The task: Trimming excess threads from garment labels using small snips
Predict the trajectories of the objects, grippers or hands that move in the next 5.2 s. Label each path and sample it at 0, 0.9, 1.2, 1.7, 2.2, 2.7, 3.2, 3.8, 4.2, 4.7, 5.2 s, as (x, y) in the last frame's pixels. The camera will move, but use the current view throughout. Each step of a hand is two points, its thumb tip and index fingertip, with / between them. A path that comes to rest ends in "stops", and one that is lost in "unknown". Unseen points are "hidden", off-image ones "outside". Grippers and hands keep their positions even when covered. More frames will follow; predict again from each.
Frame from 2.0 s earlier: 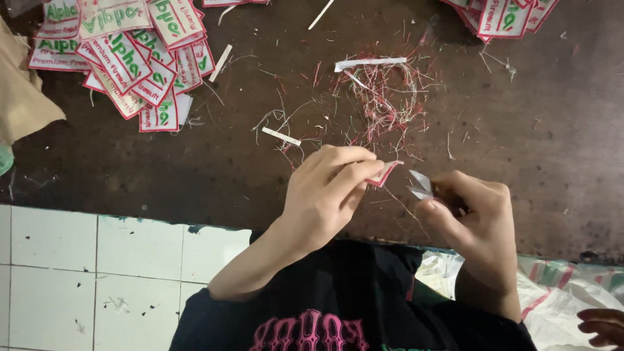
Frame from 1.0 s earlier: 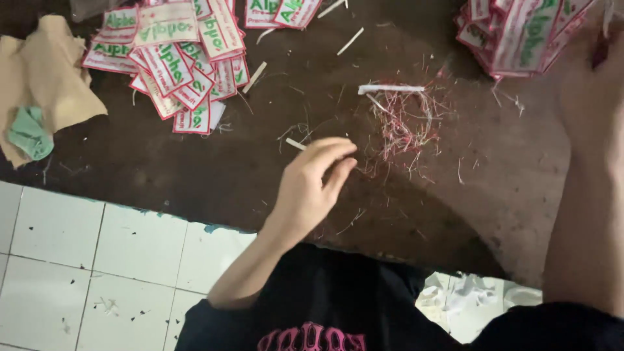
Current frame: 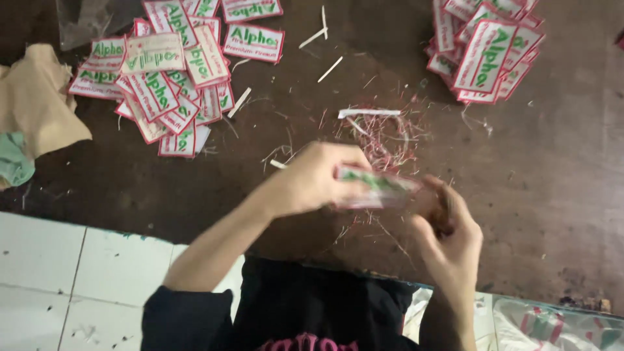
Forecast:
small metal thread snips: (441, 213) (409, 222) (396, 213) (396, 209) (390, 210) (390, 211) (402, 219) (393, 208) stops
red-bordered white Alpha label: (376, 188) (389, 186) (394, 192) (394, 186) (391, 187) (390, 193) (385, 190) (384, 192) (380, 192) (374, 192) (374, 194)
left hand: (370, 196)/(370, 185) (364, 186)/(378, 190) (365, 208)/(379, 198) (364, 204)/(370, 194) (363, 204)/(365, 194) (362, 208)/(365, 193) (357, 202)/(369, 182) (360, 199)/(374, 189) (357, 196)/(371, 182) (353, 195)/(368, 187) (353, 199)/(368, 191)
right hand: (414, 218)/(426, 180) (395, 230)/(418, 214) (382, 223)/(409, 204) (383, 215)/(403, 209) (376, 220)/(392, 204) (380, 221)/(395, 206) (385, 225)/(412, 214) (379, 214)/(398, 203) (378, 214)/(400, 202) (377, 216)/(397, 206) (376, 215)/(395, 207)

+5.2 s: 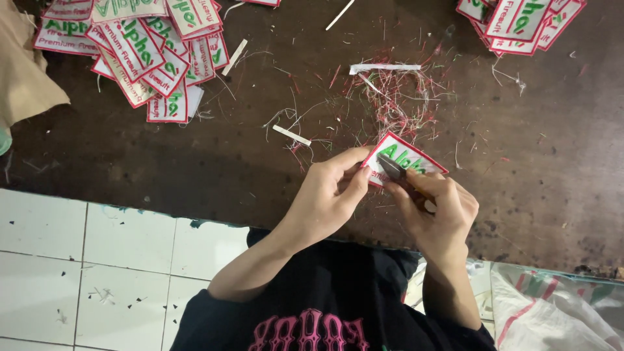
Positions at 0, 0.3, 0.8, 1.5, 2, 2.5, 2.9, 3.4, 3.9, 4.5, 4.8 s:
small metal thread snips: (406, 179) (416, 195) (423, 182) (439, 171) (411, 183) (452, 183) (411, 188) (418, 183) (411, 184) (412, 186) (406, 184)
red-bordered white Alpha label: (402, 166) (396, 165) (395, 172) (390, 183) (385, 181) (400, 173) (400, 156) stops
left hand: (368, 169)/(384, 160) (363, 172)/(383, 151) (367, 173)/(382, 154) (377, 173)/(394, 157) (373, 175)/(388, 162) (371, 174)/(390, 163) (368, 166)/(378, 145) (369, 172)/(381, 148) (382, 171)/(385, 152) (386, 159)/(393, 148) (375, 169)/(391, 143)
right hand: (390, 185)/(412, 176) (415, 208)/(414, 184) (402, 188)/(442, 173) (435, 172)/(445, 160) (393, 187)/(418, 177) (426, 195)/(443, 176) (394, 193)/(426, 178) (409, 187)/(430, 183) (388, 188)/(424, 180) (399, 188)/(424, 187) (390, 188)/(419, 180)

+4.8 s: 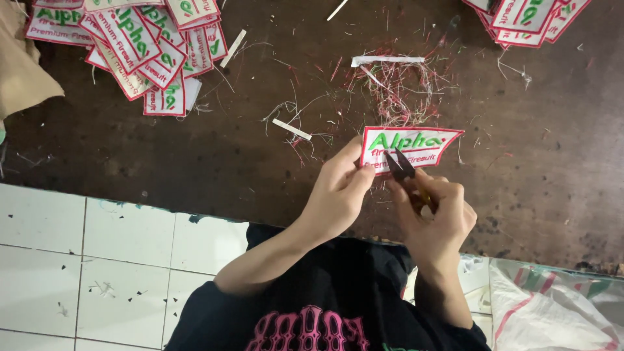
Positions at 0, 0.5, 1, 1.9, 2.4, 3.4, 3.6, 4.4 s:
small metal thread snips: (409, 179) (413, 173) (405, 179) (406, 177) (411, 178) (411, 180) (411, 178) (516, 187)
left hand: (377, 164)/(394, 137) (377, 159)/(397, 139) (375, 161)/(392, 136) (374, 161)/(389, 139) (374, 158)/(389, 139) (375, 161)/(390, 141) (374, 159)/(390, 137) (371, 153)/(394, 145)
right hand: (391, 183)/(422, 175) (412, 183)/(412, 169) (390, 184)/(418, 174) (398, 181)/(417, 171) (395, 182)/(427, 171) (391, 183)/(426, 169) (393, 183)/(426, 171) (553, 198)/(480, 154)

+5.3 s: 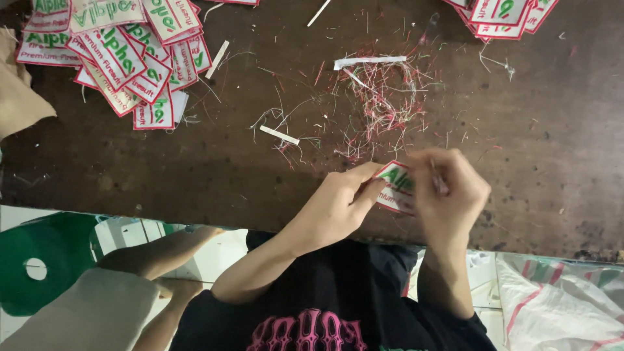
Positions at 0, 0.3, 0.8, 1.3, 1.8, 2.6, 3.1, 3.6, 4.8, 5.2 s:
small metal thread snips: (438, 180) (477, 185) (453, 183) (436, 171) (426, 176) (440, 168) (450, 176) (531, 180) (461, 182) (474, 190)
red-bordered white Alpha label: (400, 188) (398, 166) (405, 168) (413, 163) (397, 159) (396, 159) (398, 168) (390, 151) (418, 177) (413, 171)
left hand: (385, 180)/(396, 173) (372, 164)/(386, 154) (408, 155)/(421, 161) (404, 159)/(415, 160) (383, 153)/(396, 151) (385, 169)/(393, 156) (395, 172)/(412, 166) (370, 151)/(389, 147) (424, 171)/(431, 170) (409, 162)/(420, 157)
right hand: (419, 155)/(416, 163) (463, 170)/(458, 164) (435, 173)/(443, 172) (413, 178)/(450, 161) (406, 185)/(434, 166) (411, 160)/(410, 157) (411, 169)/(412, 169) (517, 158)/(500, 127) (443, 188)/(469, 173) (459, 195)/(484, 186)

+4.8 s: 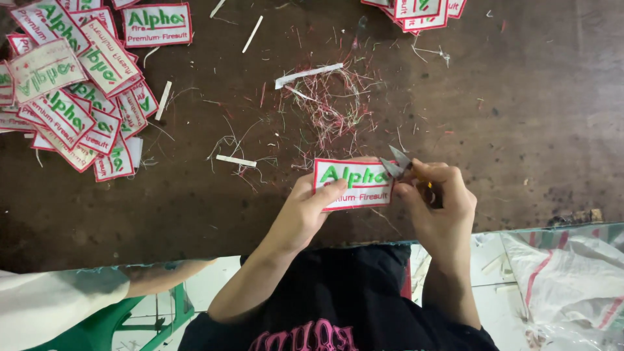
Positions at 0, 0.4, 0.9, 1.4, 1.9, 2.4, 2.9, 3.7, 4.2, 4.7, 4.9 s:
small metal thread snips: (411, 175) (427, 181) (415, 186) (436, 184) (431, 186) (435, 191) (426, 188) (421, 185) (433, 185) (435, 179) (440, 208)
red-bordered white Alpha label: (355, 183) (352, 177) (364, 182) (366, 181) (373, 186) (360, 175) (361, 181) (361, 181) (360, 182) (360, 182) (364, 178)
left hand: (357, 177)/(368, 174) (344, 171)/(359, 161) (361, 170)/(376, 167) (360, 171)/(376, 166) (369, 176)/(387, 176) (341, 169)/(363, 160) (341, 178)/(358, 175) (350, 175)/(365, 174) (341, 179)/(362, 179) (341, 179)/(364, 178) (348, 178)/(367, 177)
right hand: (395, 184)/(417, 166) (414, 188)/(434, 175) (403, 191)/(420, 183) (418, 187)/(440, 179) (407, 179)/(415, 183) (420, 195)/(446, 180) (409, 190)/(428, 174) (406, 190)/(424, 170) (415, 185)/(438, 177) (422, 179)/(438, 173) (430, 221)/(430, 202)

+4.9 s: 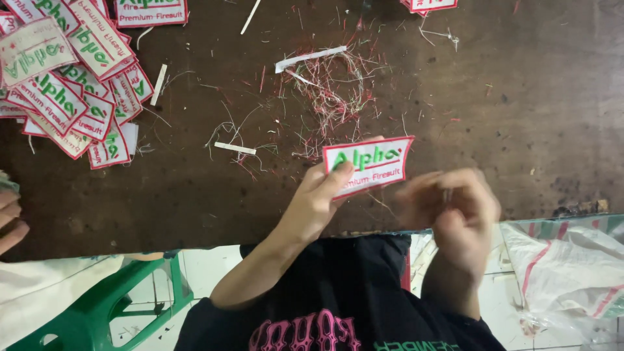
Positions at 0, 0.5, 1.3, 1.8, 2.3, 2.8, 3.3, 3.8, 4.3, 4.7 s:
small metal thread snips: (448, 197) (411, 186) (404, 177) (395, 180) (411, 182) (415, 189) (407, 183) (422, 196) (404, 173) (399, 173)
left hand: (351, 166)/(371, 165) (346, 157)/(381, 144) (351, 162)/(374, 158) (361, 160)/(382, 159) (367, 174)/(375, 154) (361, 166)/(383, 158) (349, 158)/(366, 152) (357, 164)/(376, 152) (347, 156)/(368, 166) (357, 163)/(374, 173)
right hand: (438, 210)/(437, 190) (392, 194)/(425, 175) (398, 178)/(411, 173) (376, 195)/(400, 167) (373, 174)/(395, 145) (392, 177)/(389, 188) (395, 193)/(415, 173) (411, 210)/(416, 187) (389, 183)/(419, 169) (384, 177)/(405, 165)

